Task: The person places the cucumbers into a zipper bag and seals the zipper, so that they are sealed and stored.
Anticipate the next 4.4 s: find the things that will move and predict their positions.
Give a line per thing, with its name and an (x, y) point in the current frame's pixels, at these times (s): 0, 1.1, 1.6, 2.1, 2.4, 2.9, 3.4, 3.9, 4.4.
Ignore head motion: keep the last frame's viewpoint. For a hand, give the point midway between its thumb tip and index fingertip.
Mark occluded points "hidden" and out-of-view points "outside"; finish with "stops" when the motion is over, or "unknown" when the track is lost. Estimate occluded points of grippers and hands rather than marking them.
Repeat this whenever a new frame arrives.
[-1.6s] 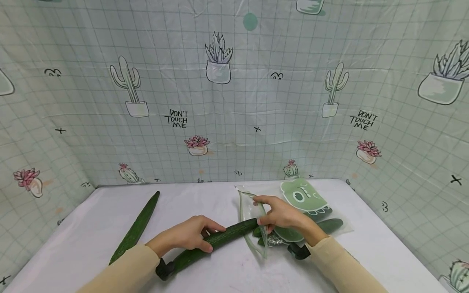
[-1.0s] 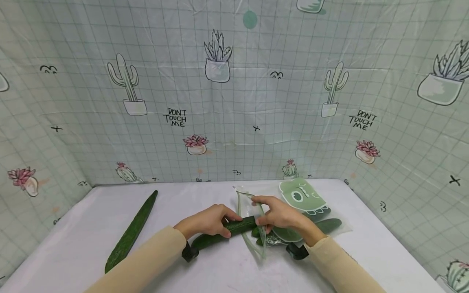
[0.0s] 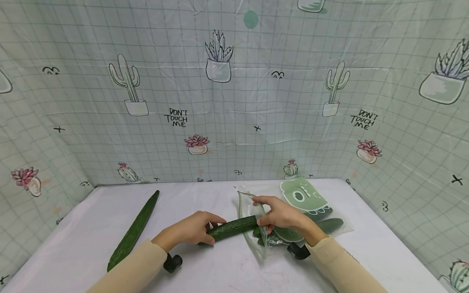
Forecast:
green cucumber: (242, 226) (251, 219) (254, 219) (252, 221) (252, 222) (254, 219) stops
left hand: (223, 231) (242, 222) (251, 221) (243, 224) (241, 224) (246, 221) stops

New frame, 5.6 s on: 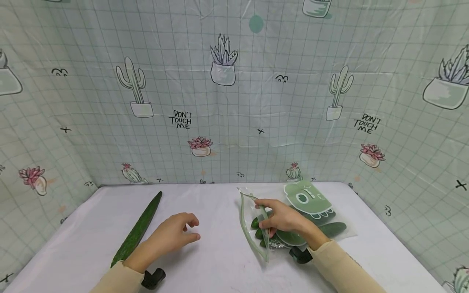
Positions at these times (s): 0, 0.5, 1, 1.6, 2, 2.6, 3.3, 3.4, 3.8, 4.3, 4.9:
green cucumber: (138, 232) (145, 222) (141, 227) (140, 227) (152, 228) (207, 234) (209, 232) (210, 232) (227, 222) (246, 214) (246, 215)
left hand: (202, 230) (166, 218) (153, 219) (149, 222) (162, 223) (210, 234) (213, 232) (214, 232) (226, 223) (243, 216) (244, 216)

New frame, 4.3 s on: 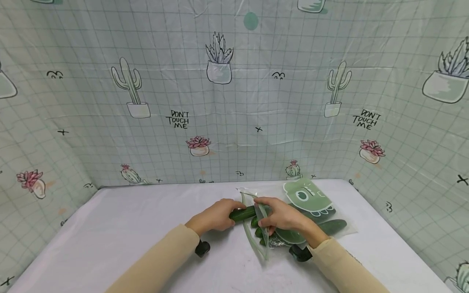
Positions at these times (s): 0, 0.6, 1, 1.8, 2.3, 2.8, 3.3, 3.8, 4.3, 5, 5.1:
green cucumber: (245, 213) (245, 214) (244, 215) (247, 211) (251, 210) (250, 212) (250, 212) (253, 210) stops
left hand: (242, 215) (243, 215) (227, 220) (235, 213) (247, 212) (236, 216) (237, 213) (249, 211) (248, 213) (252, 215) (251, 215)

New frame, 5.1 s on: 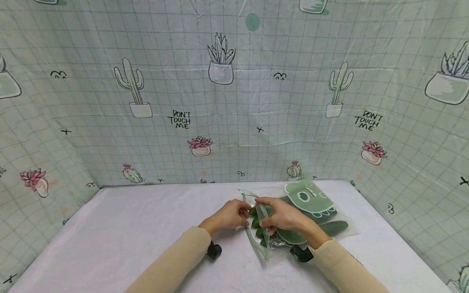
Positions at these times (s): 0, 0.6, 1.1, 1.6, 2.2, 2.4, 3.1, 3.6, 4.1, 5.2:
left hand: (252, 216) (243, 214) (238, 209) (237, 206) (241, 200) (240, 197) (242, 192) (244, 192) (244, 191) (246, 196)
right hand: (258, 210) (257, 212) (257, 210) (256, 204) (250, 191) (248, 189) (242, 185) (242, 189) (245, 187) (247, 186)

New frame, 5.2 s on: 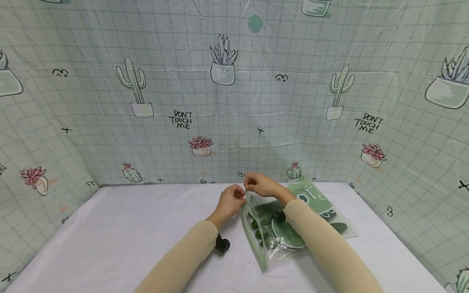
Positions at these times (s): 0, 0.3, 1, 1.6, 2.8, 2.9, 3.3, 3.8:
left hand: (246, 197) (246, 199) (247, 204) (250, 220) (257, 246) (258, 247) (261, 254) (264, 261)

